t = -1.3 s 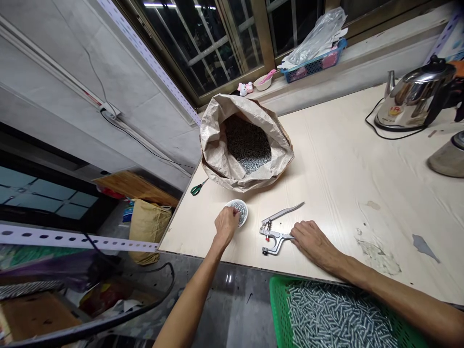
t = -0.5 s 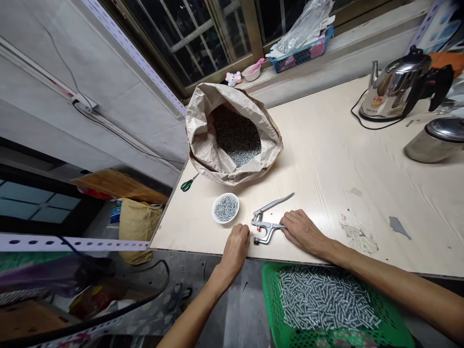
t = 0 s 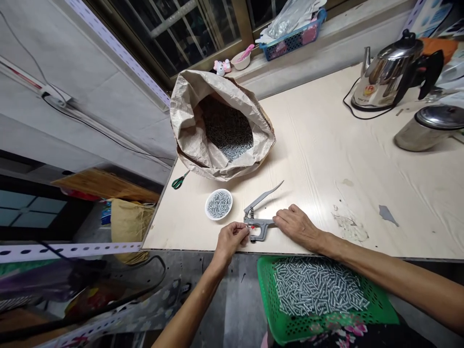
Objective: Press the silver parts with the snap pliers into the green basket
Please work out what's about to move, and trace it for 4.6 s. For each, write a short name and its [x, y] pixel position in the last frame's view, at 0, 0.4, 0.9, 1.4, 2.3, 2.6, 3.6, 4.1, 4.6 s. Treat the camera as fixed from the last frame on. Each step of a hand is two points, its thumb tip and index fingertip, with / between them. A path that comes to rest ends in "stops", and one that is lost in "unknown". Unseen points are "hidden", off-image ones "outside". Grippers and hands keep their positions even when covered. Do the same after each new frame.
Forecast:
silver snap pliers: [261, 222] [262, 222] [261, 227] [264, 228] [264, 224] [272, 219] [268, 216] [279, 205] [279, 207]
small silver metal part: [248, 227] [251, 230] [252, 234] [255, 241] hidden hidden [249, 230] hidden hidden
left hand: [250, 227]/[248, 230] [255, 229]/[251, 233] [259, 237]/[251, 245] [262, 240]/[247, 249] [264, 235]/[259, 224] [275, 226]/[274, 208] [246, 227]/[246, 232] [275, 257]/[276, 262] [279, 231]/[286, 221]
right hand: [278, 218]/[278, 225] [278, 218]/[279, 225] [277, 219]/[278, 226] [279, 233]/[270, 205] [279, 227]/[275, 211] [285, 228]/[279, 211] [282, 213]/[282, 216] [295, 205]/[294, 208] [294, 204]/[294, 207]

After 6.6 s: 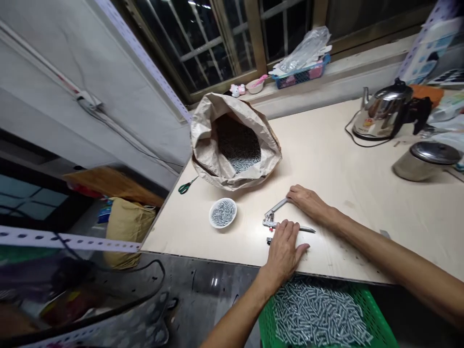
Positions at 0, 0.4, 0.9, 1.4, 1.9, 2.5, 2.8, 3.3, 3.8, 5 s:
silver snap pliers: [277, 220] [279, 231] [280, 230] [279, 231] [278, 230] [279, 227] [279, 227] [278, 229] [277, 238] [289, 230]
small silver metal part: hidden hidden hidden hidden hidden [266, 230] [268, 234] [268, 236] [269, 247] hidden
left hand: [308, 247]/[302, 226] [220, 213]/[219, 213] [221, 212]/[215, 207] [222, 211]/[223, 212] [219, 210]/[220, 211] [267, 231]/[267, 230] [269, 234]/[268, 238] [271, 237]/[269, 240] [276, 251]/[268, 255] [295, 238]/[293, 221]
right hand: [288, 197]/[291, 203] [290, 233]/[286, 223] [289, 231]/[286, 225] [289, 231]/[286, 226] [288, 231]/[286, 225] [288, 229]/[286, 223] [288, 229]/[288, 226] [293, 230]/[289, 228] [286, 240]/[289, 235] [300, 237]/[298, 223]

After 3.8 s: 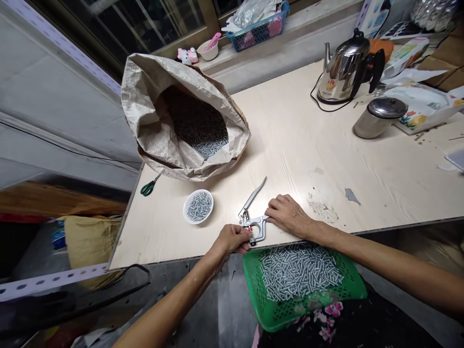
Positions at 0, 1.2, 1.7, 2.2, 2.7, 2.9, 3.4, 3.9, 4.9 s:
silver snap pliers: [257, 220] [267, 210] [266, 210] [256, 217] [255, 208] [256, 207] [256, 207] [255, 208] [256, 212]
small silver metal part: [250, 231] hidden hidden [248, 226] [239, 229] hidden hidden hidden hidden
small silver metal part: hidden hidden hidden hidden hidden hidden hidden [239, 216] [249, 224]
left hand: [257, 233]/[250, 239] [274, 216]/[270, 200] [273, 208]/[269, 209] [245, 223]/[239, 234] [240, 231]/[241, 239] [244, 236]/[244, 235] [204, 200]/[203, 207] [234, 215]/[236, 215] [250, 223]/[248, 231]
right hand: [266, 220]/[268, 214] [279, 213]/[275, 201] [271, 206]/[274, 204] [270, 217]/[265, 209] [266, 206]/[268, 209] stops

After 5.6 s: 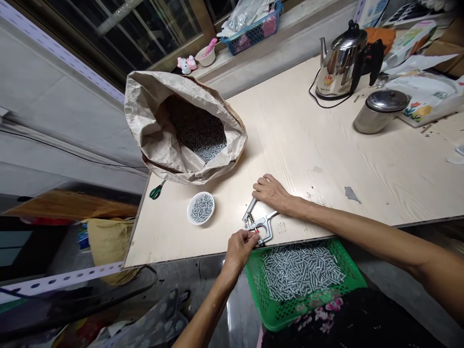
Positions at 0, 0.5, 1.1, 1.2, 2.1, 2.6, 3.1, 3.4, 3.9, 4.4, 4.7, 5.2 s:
small silver metal part: [257, 234] [258, 234] [260, 234] [261, 234] [260, 233] [256, 232] [252, 231] [254, 228] [258, 224] [258, 225] [260, 230] [260, 235]
left hand: [260, 234]/[257, 241] [260, 234]/[257, 242] [262, 234]/[258, 243] [263, 233]/[258, 244] [258, 233]/[261, 237] [261, 229]/[264, 235] [249, 233]/[252, 231] [245, 235]/[250, 232] [258, 225]/[256, 225] [263, 225]/[258, 228] [266, 230]/[261, 235] [269, 233]/[263, 238]
right hand: [256, 194]/[256, 196] [258, 193]/[259, 195] [259, 194]/[260, 194] [260, 195]/[260, 194] [283, 217]/[274, 207] [280, 211]/[282, 215] [283, 211]/[282, 214] [285, 211]/[281, 213] [285, 211]/[280, 213] [285, 211]/[280, 214] [283, 211]/[284, 215] [285, 226]/[275, 202]

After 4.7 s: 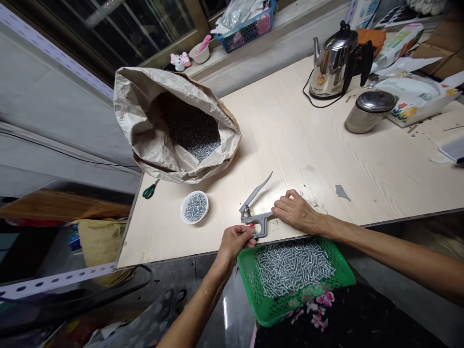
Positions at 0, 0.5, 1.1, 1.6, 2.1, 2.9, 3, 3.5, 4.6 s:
silver snap pliers: [259, 217] [260, 220] [260, 220] [263, 215] [263, 209] [253, 216] [254, 213] [260, 200] [261, 204]
small silver metal part: [253, 228] [254, 233] [254, 233] hidden hidden [234, 225] [236, 226] hidden hidden
left hand: [259, 228]/[254, 233] [262, 232]/[256, 236] [261, 231]/[256, 236] [264, 222]/[259, 207] [268, 209]/[268, 208] [230, 224]/[236, 231] [234, 225]/[238, 232] [256, 243]/[262, 242] [219, 219]/[222, 223]
right hand: [276, 209]/[277, 213] [278, 224]/[268, 201] [277, 219]/[266, 194] [273, 219]/[270, 202] [271, 206]/[273, 208] [264, 211]/[264, 212] [266, 208]/[265, 209] [271, 199]/[270, 199] [271, 204]/[269, 203]

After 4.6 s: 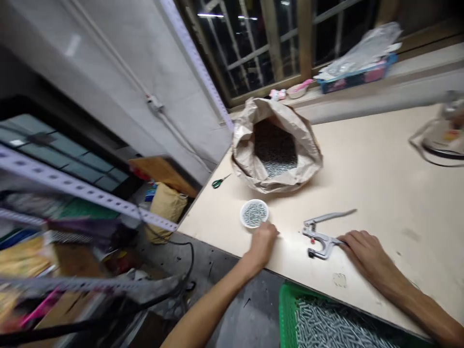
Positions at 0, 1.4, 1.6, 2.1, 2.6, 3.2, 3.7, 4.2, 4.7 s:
silver snap pliers: [324, 239] [315, 241] [316, 240] [315, 242] [316, 248] [314, 247] [321, 245] [312, 243] [307, 243]
small silver metal part: [281, 236] [305, 248] [305, 249] [305, 252] [307, 258] [305, 259] [302, 256] [300, 253] [298, 250]
left hand: [273, 231]/[274, 237] [312, 249]/[304, 252] [311, 250]/[304, 253] [312, 256]/[304, 258] [318, 262]/[304, 264] [305, 255]/[301, 261] [330, 259]/[325, 240] [313, 237]/[310, 222] [299, 251]/[291, 256]
right hand: [340, 244]/[335, 242] [335, 242]/[332, 244] [334, 241]/[333, 246] [332, 243]/[332, 247] [335, 259]/[323, 220] [335, 255]/[330, 232] [338, 255]/[327, 243] [336, 256]/[327, 235] [323, 246]/[322, 247]

